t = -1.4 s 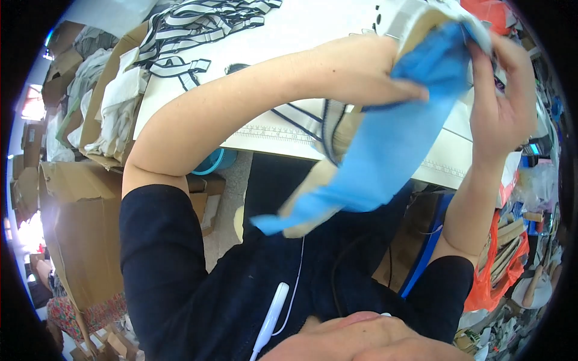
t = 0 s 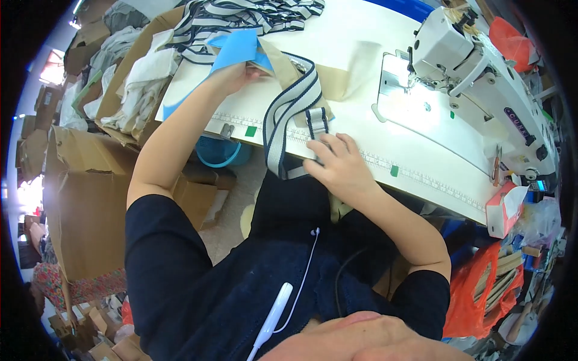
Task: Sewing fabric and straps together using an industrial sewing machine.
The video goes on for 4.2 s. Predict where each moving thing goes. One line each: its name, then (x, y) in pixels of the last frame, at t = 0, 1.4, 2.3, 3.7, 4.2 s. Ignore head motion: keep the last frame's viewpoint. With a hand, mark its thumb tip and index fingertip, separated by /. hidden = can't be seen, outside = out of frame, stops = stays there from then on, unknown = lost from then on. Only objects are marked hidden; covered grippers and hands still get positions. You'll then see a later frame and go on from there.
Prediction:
blue and beige zippered fabric piece with attached striped strap: (271, 72) (278, 79) (243, 58) (314, 89) (320, 97)
left hand: (253, 38)/(263, 49) (281, 53)/(290, 35) outside (373, 87)/(371, 80) (360, 98)/(359, 89)
right hand: (319, 169)/(314, 164) (352, 64)/(362, 48) (360, 92)/(363, 62) (379, 105)/(379, 97) (403, 103)/(400, 101)

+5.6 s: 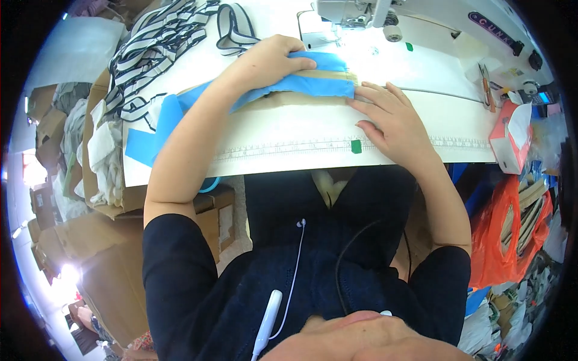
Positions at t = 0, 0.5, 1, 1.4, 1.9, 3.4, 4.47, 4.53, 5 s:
blue and beige zippered fabric piece with attached striped strap: (266, 88) (269, 92) (269, 90) (268, 92) (265, 95) (239, 86) (237, 88) (236, 89) (228, 91)
left hand: (313, 66)/(297, 63) (318, 74)/(305, 69) (319, 71)/(306, 65) (322, 73)/(309, 62) (322, 72)/(310, 63) (330, 89)/(335, 74) (331, 90)/(336, 75) (332, 90)/(337, 75) (335, 88)/(342, 72)
right hand: (359, 122)/(351, 102) (359, 123)/(353, 108) (367, 121)/(357, 105) (382, 115)/(358, 86) (379, 112)/(355, 90) (371, 104)/(349, 85) (361, 105)/(349, 76) (362, 103)/(350, 73) (356, 92)/(351, 66)

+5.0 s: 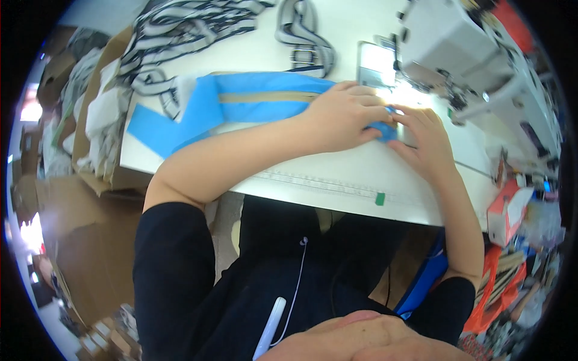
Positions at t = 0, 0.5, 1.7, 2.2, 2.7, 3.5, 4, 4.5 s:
blue and beige zippered fabric piece with attached striped strap: (266, 97) (257, 94) (264, 83) (258, 89) (264, 88) (250, 81) (283, 99) (289, 98)
left hand: (375, 133)/(388, 121) (343, 152)/(358, 116) (61, 102)/(58, 98) (80, 122)/(81, 118) (101, 123)/(104, 123) (333, 72)/(335, 57) (373, 133)/(378, 119) (371, 131)/(384, 125)

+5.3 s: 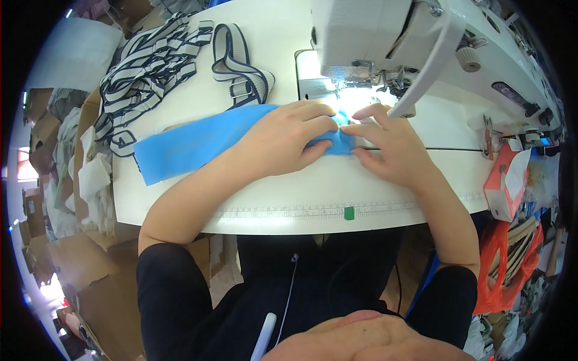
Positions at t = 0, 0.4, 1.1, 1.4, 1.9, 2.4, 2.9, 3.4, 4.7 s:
blue and beige zippered fabric piece with attached striped strap: (233, 134) (233, 134) (234, 137) (234, 137) (234, 121) (236, 116) (238, 116) (235, 114) (231, 116)
left hand: (325, 144)/(334, 131) (324, 144)/(335, 130) (328, 144)/(334, 127) (328, 143)/(332, 128) (332, 132)/(337, 115) (331, 124)/(336, 108) (332, 124)/(336, 107) (331, 126)/(335, 112) (327, 123)/(330, 115)
right hand: (363, 149)/(351, 131) (360, 152)/(349, 132) (366, 150)/(353, 131) (363, 149)/(351, 130) (369, 138)/(356, 119) (374, 125)/(354, 111) (375, 126)/(355, 111) (378, 129)/(356, 122) (361, 122)/(356, 117)

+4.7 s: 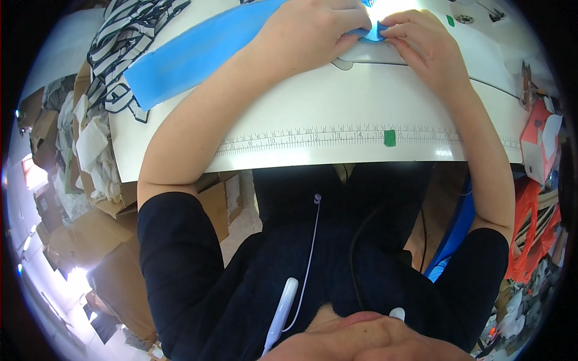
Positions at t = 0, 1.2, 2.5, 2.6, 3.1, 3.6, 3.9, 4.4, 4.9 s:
blue and beige zippered fabric piece with attached striped strap: (235, 34) (235, 37) (239, 30) (239, 27) (235, 23) (237, 16) (238, 18) (224, 26) (228, 44)
left hand: (356, 34)/(358, 26) (357, 31)/(357, 26) (354, 19)/(354, 10) (354, 17)/(355, 7) (351, 11)/outside outside (348, 5)/outside (327, 7)/outside (355, 29)/(355, 23)
right hand: (392, 40)/(387, 34) (401, 60)/(384, 43) (406, 54)/(384, 31) (405, 53)/(382, 29) (404, 46)/(377, 22) (415, 40)/(381, 15) (419, 36)/(393, 14) (406, 36)/(390, 24) (374, 53)/(382, 42)

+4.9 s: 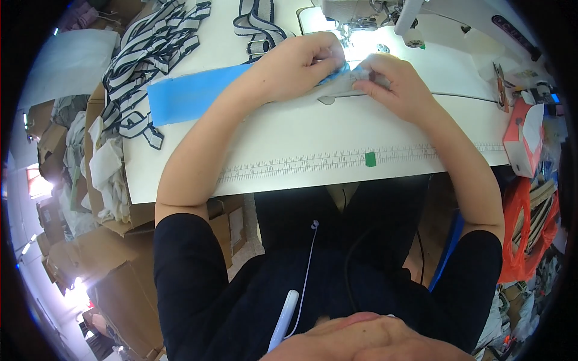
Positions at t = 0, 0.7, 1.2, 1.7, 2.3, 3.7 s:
blue and beige zippered fabric piece with attached striped strap: (233, 85) (250, 93) (213, 155) (223, 172) (138, 181) (294, 187)
left hand: (336, 68)/(337, 62) (289, 102)/(289, 65) (279, 187)/(290, 180) (206, 129)/(171, 98) (162, 153)/(31, 204) (286, 81)/outside
right hand: (355, 87)/(361, 76) (377, 87)/(366, 84) (341, 93)/(323, 77) (271, 174)/(257, 143) (214, 188)/(186, 91) (536, 304)/(295, 4)

